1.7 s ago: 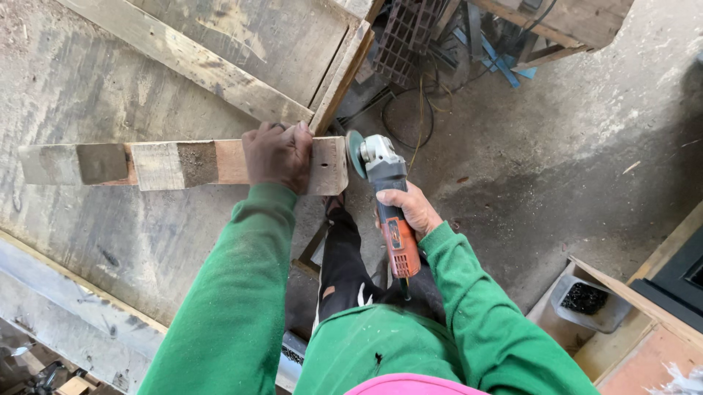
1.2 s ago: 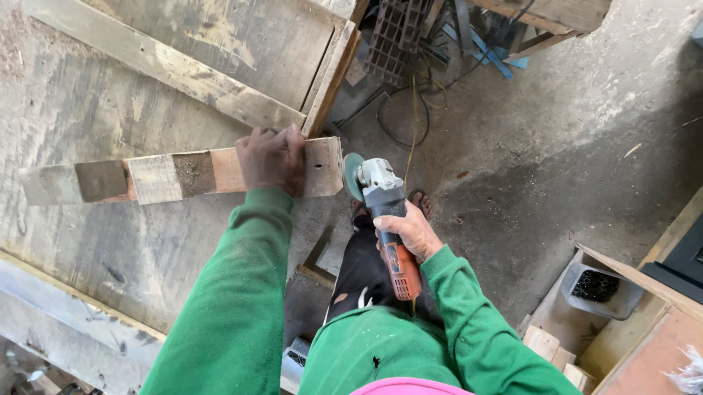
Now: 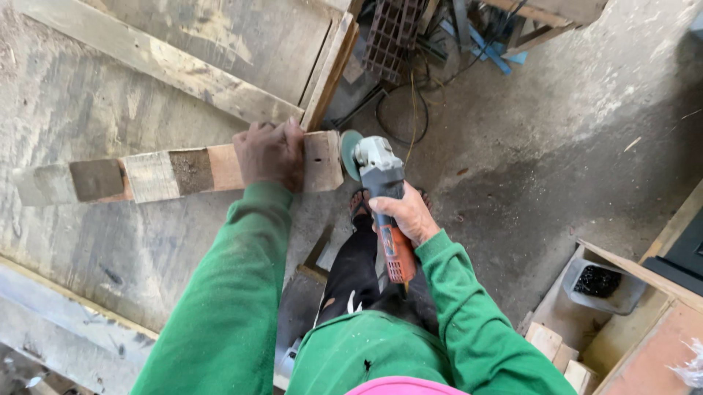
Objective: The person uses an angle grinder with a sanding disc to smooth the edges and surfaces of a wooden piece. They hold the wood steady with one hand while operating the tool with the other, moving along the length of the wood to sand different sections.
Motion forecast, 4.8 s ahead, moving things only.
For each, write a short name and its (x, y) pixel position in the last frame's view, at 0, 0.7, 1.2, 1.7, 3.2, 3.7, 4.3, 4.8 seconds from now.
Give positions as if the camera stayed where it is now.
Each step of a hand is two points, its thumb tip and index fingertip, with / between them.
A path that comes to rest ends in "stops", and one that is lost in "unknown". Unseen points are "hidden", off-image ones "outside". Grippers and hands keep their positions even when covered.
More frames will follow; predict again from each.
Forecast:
orange and grey angle grinder: (386, 202) (384, 232) (385, 245) (386, 243) (393, 233) (382, 217) (381, 215) (378, 209)
wooden plank with three blocks: (180, 172) (183, 167) (186, 170) (178, 168) (177, 168) (173, 169) (167, 175) (164, 169)
left hand: (296, 116)/(294, 140) (297, 113)/(296, 144) (293, 113)/(294, 146) (292, 115)/(296, 138) (287, 121)/(291, 147) (282, 122)/(285, 149) (279, 130)/(283, 161) (280, 130)/(284, 152)
right hand: (375, 202)/(376, 188) (376, 237)/(376, 219) (377, 251)/(376, 231) (378, 249)/(377, 231) (385, 233)/(382, 225) (374, 224)/(373, 212) (371, 214)/(370, 203) (365, 218)/(367, 200)

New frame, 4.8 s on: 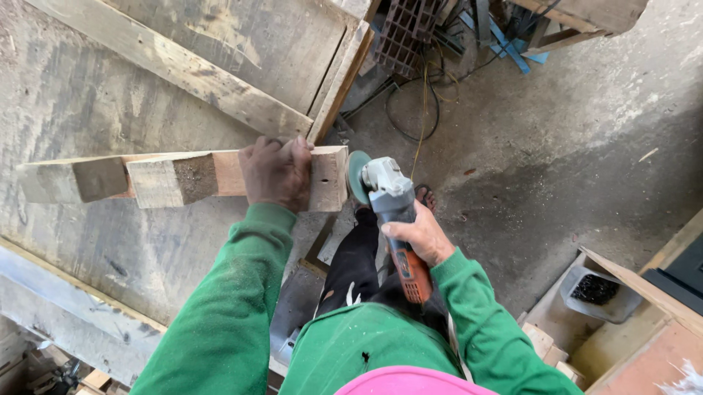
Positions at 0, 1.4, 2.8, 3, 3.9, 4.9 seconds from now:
orange and grey angle grinder: (397, 222) (394, 210) (468, 227) (443, 209) (373, 156) (663, 21)
wooden plank with three blocks: (185, 178) (180, 179) (82, 263) stops
left hand: (301, 138)/(302, 160) (306, 143)/(302, 163) (392, 291)/(383, 253) (405, 313)/(393, 266) (379, 247)/(360, 186) (588, 45)/(556, 50)
right hand: (384, 231)/(385, 210) (389, 217)/(385, 218) (466, 226)/(444, 217) (448, 195)/(432, 182) (367, 136)/(371, 143) (643, 22)/(654, 14)

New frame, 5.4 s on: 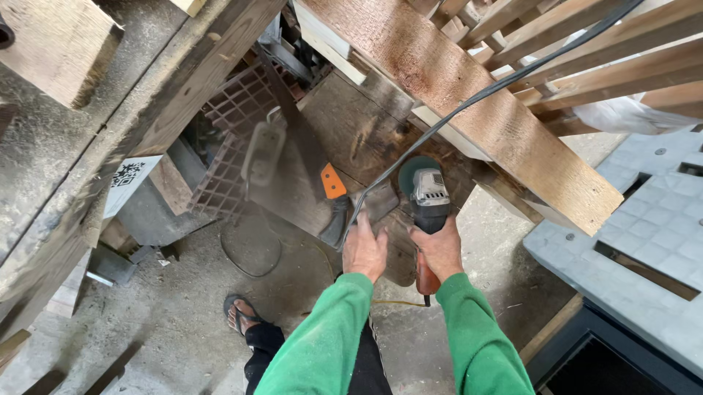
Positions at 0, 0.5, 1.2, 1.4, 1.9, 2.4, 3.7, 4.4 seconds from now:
orange and grey angle grinder: (428, 222) (426, 209) (417, 198) (419, 204) (407, 208) (426, 236) outside outside
left hand: (384, 230)/(365, 210) (382, 235)/(358, 221) (403, 245)/(392, 212) (406, 249)/(393, 217) (392, 251)/(380, 213) (351, 313)/(339, 288) outside outside
right hand: (412, 227)/(433, 214) (406, 211)/(427, 202) (397, 203)/(424, 190) (398, 206)/(424, 194) (389, 205)/(413, 197) (421, 269)/(415, 224) outside outside

